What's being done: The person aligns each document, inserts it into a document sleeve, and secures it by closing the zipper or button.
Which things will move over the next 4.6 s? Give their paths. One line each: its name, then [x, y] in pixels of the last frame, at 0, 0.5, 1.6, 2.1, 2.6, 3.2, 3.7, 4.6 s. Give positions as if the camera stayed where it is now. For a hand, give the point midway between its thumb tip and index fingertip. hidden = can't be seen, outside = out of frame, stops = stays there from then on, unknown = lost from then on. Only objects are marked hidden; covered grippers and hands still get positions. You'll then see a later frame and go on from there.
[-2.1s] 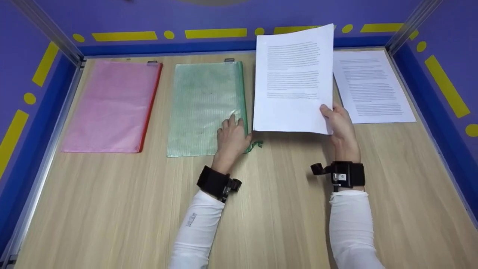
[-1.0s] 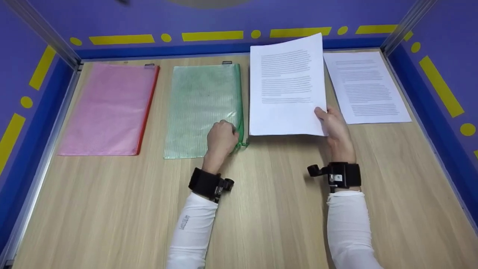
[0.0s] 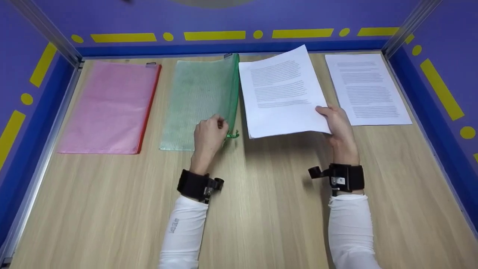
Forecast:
white printed paper stack: [282, 93] [277, 99] [273, 95] [271, 95] [269, 96] [261, 100] [253, 103] [247, 102]
left hand: [227, 124] [228, 125] [233, 127] [232, 127] [233, 128] [237, 128] [236, 127] [241, 129]
right hand: [317, 108] [311, 111] [305, 109] [304, 110] [300, 111] [288, 110] [284, 115] [280, 116]

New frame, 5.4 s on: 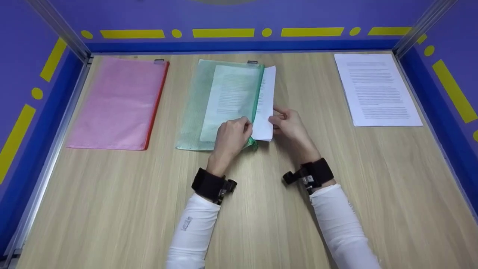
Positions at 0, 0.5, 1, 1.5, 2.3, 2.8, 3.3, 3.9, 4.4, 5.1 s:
white printed paper stack: [238, 102] [232, 102] [226, 102] [221, 102] [220, 100] [219, 100] [220, 101] [219, 101] [219, 98] [223, 97]
left hand: [253, 128] [254, 128] [255, 128] [254, 128] [248, 122] [246, 120] [249, 125] [246, 136] [238, 124] [245, 126]
right hand: [273, 115] [268, 115] [262, 115] [258, 117] [270, 115] [256, 132] [252, 127] [253, 123] [255, 122] [246, 137]

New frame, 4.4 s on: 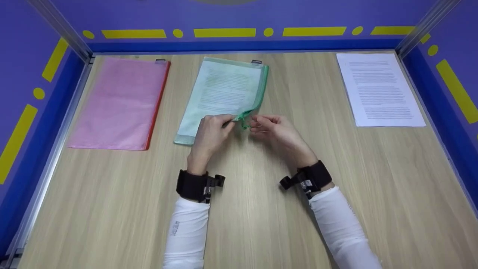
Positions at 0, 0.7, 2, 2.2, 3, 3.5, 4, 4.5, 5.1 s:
white printed paper stack: [220, 97] [224, 96] [225, 99] [227, 99] [240, 98] [245, 97] [248, 97] stops
green translucent zipper sleeve: [221, 99] [224, 98] [226, 101] [227, 101] [240, 100] [245, 99] [248, 98] stops
left hand: [239, 123] [247, 126] [252, 130] [251, 129] [235, 121] [225, 117] [217, 116] [211, 113] [210, 113]
right hand: [257, 122] [248, 137] [271, 120] [274, 120] [281, 118] [284, 117] [291, 114] [302, 111] [312, 108]

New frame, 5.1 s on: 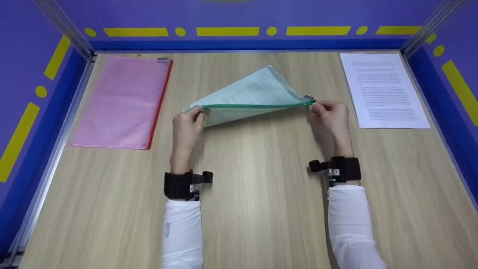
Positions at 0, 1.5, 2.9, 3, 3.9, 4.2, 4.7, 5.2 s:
white printed paper stack: [252, 95] [253, 95] [260, 98] [262, 100] [279, 101] stops
green translucent zipper sleeve: [252, 96] [253, 96] [261, 99] [263, 102] [280, 103] stops
left hand: [211, 113] [212, 114] [269, 143] [269, 143] [244, 135] [252, 139] [257, 141] [259, 149]
right hand: [315, 108] [332, 105] [286, 118] [288, 117] [311, 114] [319, 113] [315, 112] [286, 132]

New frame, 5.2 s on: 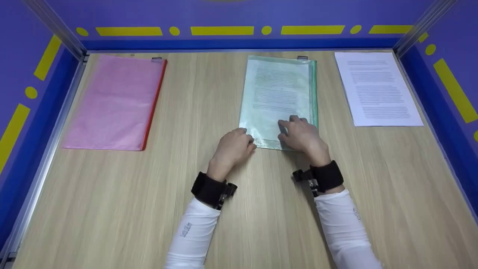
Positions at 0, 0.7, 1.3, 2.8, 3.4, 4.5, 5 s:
white printed paper stack: [277, 99] [287, 94] [297, 94] [303, 93] stops
green translucent zipper sleeve: [279, 102] [290, 95] [300, 96] [306, 95] stops
left hand: [256, 148] [269, 145] [281, 146] [289, 145] [281, 145] [177, 131] [156, 137]
right hand: [282, 131] [301, 125] [312, 125] [318, 123] [312, 117] [293, 111] [290, 113]

